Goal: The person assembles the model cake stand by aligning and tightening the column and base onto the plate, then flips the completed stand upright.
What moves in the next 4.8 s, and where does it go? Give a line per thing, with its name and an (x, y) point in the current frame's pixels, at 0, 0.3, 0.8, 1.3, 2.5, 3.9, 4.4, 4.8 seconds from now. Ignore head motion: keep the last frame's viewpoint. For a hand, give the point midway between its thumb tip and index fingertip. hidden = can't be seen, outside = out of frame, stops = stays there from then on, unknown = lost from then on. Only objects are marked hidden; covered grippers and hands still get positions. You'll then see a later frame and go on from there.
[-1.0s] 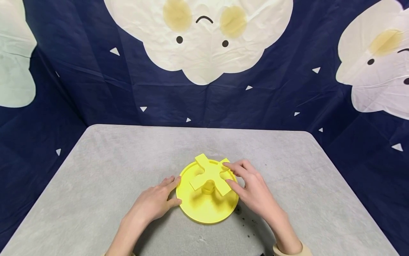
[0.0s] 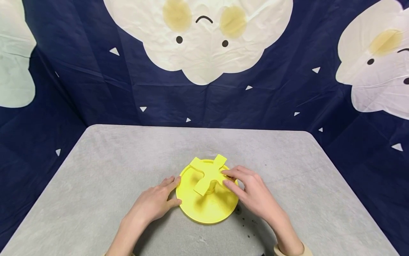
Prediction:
right hand: (216, 178) (218, 174) (215, 177) (216, 178) (201, 182) (227, 164) (227, 173) (226, 179)

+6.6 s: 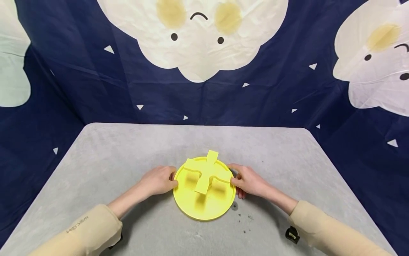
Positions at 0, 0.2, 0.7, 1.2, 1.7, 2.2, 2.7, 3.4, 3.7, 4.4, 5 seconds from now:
yellow cross-shaped base: (208, 170) (208, 168) (211, 156) (211, 145) (210, 141) (212, 147) (210, 160) (208, 170) (208, 172) (209, 177) (207, 178)
round yellow plate with column: (204, 190) (205, 189) (208, 179) (207, 168) (206, 160) (208, 152) (208, 146) (208, 138) (209, 136) (209, 139) (208, 146)
left hand: (166, 184) (167, 183) (169, 172) (170, 162) (172, 153) (174, 147) (174, 144) (173, 138) (173, 138) (174, 143) (174, 147)
right hand: (222, 174) (223, 173) (227, 163) (229, 153) (228, 150) (229, 145) (230, 142) (232, 138) (233, 138) (235, 143) (233, 147)

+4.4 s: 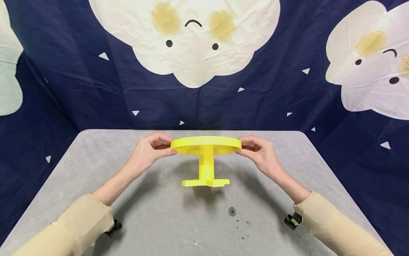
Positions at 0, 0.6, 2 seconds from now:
round yellow plate with column: (206, 144) (205, 152) (205, 159)
left hand: (170, 149) (171, 153) (171, 161)
right hand: (232, 148) (230, 152) (228, 161)

